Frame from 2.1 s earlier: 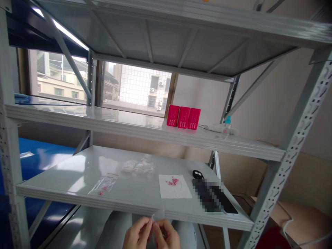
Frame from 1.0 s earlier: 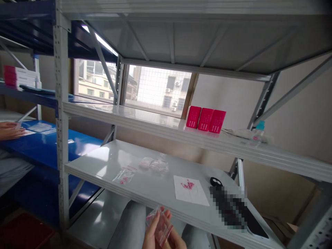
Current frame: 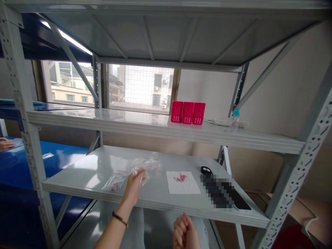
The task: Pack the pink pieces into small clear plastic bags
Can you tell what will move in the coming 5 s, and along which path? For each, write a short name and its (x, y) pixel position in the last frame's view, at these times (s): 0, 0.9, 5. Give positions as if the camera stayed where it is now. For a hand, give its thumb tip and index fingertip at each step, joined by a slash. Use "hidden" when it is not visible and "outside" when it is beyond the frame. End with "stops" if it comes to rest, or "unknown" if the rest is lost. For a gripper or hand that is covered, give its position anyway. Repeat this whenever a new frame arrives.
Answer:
small clear plastic bag: (116, 183) (120, 175) (143, 158)
left hand: (146, 170)/(146, 170) (121, 177)/(122, 178) (144, 158)/(140, 154)
right hand: (185, 208)/(186, 225) (183, 169)/(183, 173) (191, 200)/(196, 218)

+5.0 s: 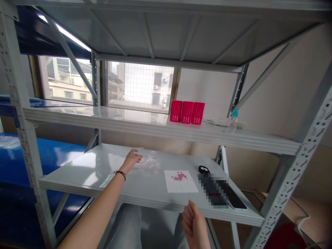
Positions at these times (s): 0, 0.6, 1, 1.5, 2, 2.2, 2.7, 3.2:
small clear plastic bag: (108, 180) (115, 174) (111, 177) (149, 210) (158, 228) (158, 227) (156, 230) (154, 230)
small pink piece: hidden (181, 171) (184, 165) (161, 203) (164, 219) (161, 217) (159, 218) hidden
left hand: (142, 157)/(139, 153) (118, 173)/(115, 171) (117, 174)/(119, 176) (151, 201)/(153, 208) (163, 221)/(164, 225) (159, 219)/(163, 221) (158, 217)/(161, 225) (150, 219)/(153, 227)
right hand: (188, 198)/(192, 216) (182, 167)/(181, 171) (184, 164)/(184, 167) (160, 207)/(161, 218) (160, 221)/(163, 232) (158, 222)/(157, 231) (157, 222)/(156, 234) (159, 228)/(155, 233)

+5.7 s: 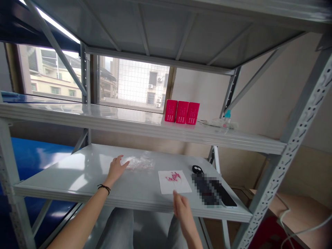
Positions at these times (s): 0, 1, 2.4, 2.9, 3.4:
left hand: (128, 161)/(124, 156) (163, 196)/(165, 190) (159, 190)/(162, 186) stops
right hand: (173, 192)/(175, 207) (178, 166)/(178, 170) (198, 183)/(193, 181) (200, 189)/(196, 190) (198, 186)/(194, 190)

